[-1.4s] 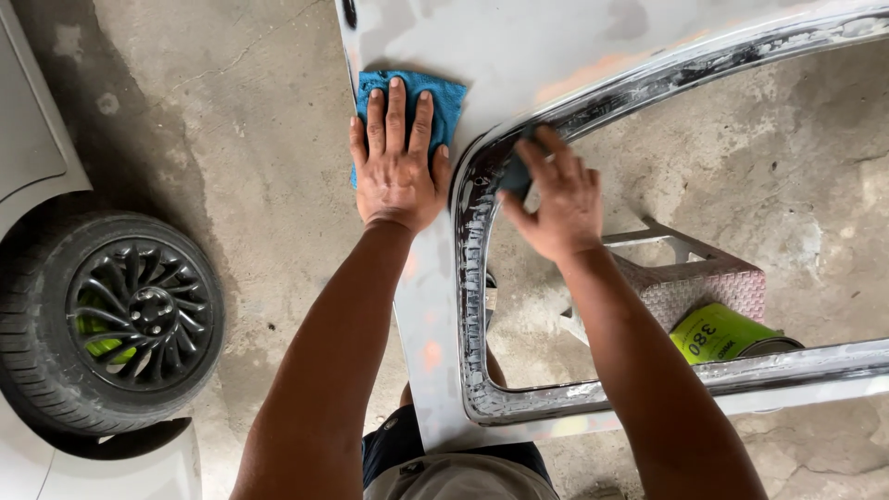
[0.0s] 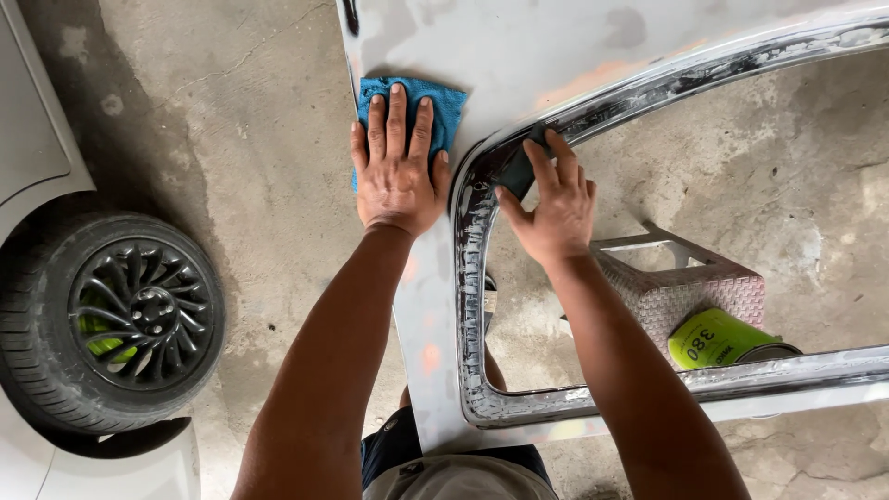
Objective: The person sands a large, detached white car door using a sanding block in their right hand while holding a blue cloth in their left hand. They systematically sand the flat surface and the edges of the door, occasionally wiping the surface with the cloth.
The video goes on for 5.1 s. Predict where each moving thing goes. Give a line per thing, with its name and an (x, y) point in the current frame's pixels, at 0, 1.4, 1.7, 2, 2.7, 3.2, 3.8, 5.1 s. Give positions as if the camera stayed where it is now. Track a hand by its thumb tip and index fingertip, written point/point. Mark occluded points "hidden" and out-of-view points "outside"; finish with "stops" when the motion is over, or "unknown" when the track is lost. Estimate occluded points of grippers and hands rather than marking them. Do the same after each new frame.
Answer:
blue cloth: (407, 129) (407, 130) (406, 130) (407, 129) (407, 129) (406, 129) (431, 293) (429, 395)
dark sanding block: (521, 167) (482, 222) (490, 220) (481, 238) (474, 234) (472, 230) (475, 296) (473, 311)
left hand: (439, 154)/(424, 97) (439, 154)/(422, 95) (439, 154)/(423, 95) (439, 154)/(423, 96) (439, 155)/(424, 96) (440, 153)/(424, 97) (461, 321)/(449, 278) (444, 422)/(439, 384)
right hand: (493, 192)/(520, 149) (473, 247)/(487, 200) (478, 245)/(498, 200) (476, 253)/(492, 204) (472, 250)/(476, 201) (468, 252)/(476, 207) (470, 322)/(470, 283) (468, 329)/(480, 308)

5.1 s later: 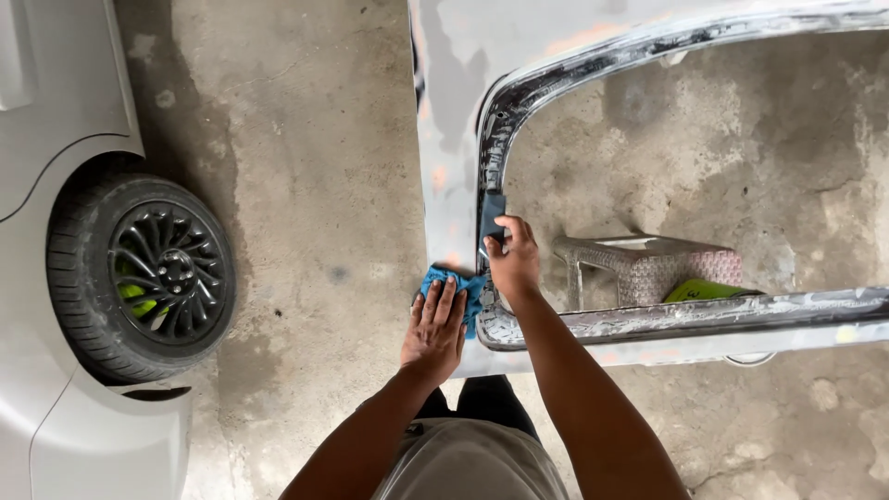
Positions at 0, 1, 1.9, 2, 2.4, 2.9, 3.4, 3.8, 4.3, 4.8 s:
blue cloth: (450, 297) (430, 111) outside outside outside outside outside outside outside outside
dark sanding block: (492, 221) (445, 144) outside outside outside outside outside outside outside outside
left hand: (462, 322)/(459, 286) (431, 130)/(446, 94) outside outside outside outside outside outside outside outside
right hand: (487, 237)/(498, 219) (434, 156)/(449, 131) (529, 4)/outside (565, 14)/outside (536, 24)/outside outside outside outside outside outside

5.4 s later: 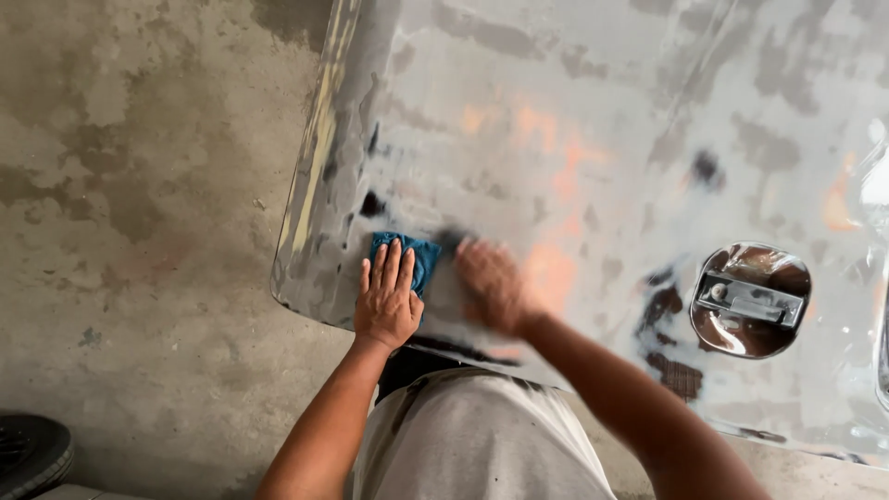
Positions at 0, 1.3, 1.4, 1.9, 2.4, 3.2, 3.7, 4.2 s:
blue cloth: (404, 267) (292, 264) (292, 262) (321, 174) (311, 190) outside outside outside
dark sanding block: (461, 250) (336, 192) (334, 239) (348, 184) (335, 217) (371, 36) outside (400, 103)
left hand: (412, 291)/(406, 248) (302, 289)/(303, 247) (301, 280)/(303, 241) (331, 203)/(334, 161) (301, 219)/(325, 186) (361, 13)/outside outside outside
right hand: (464, 307)/(462, 253) (313, 238)/(331, 195) (305, 285)/(325, 243) (319, 222)/(344, 188) (288, 238)/(331, 214) (311, 53)/(362, 32) outside (375, 83)/(409, 116)

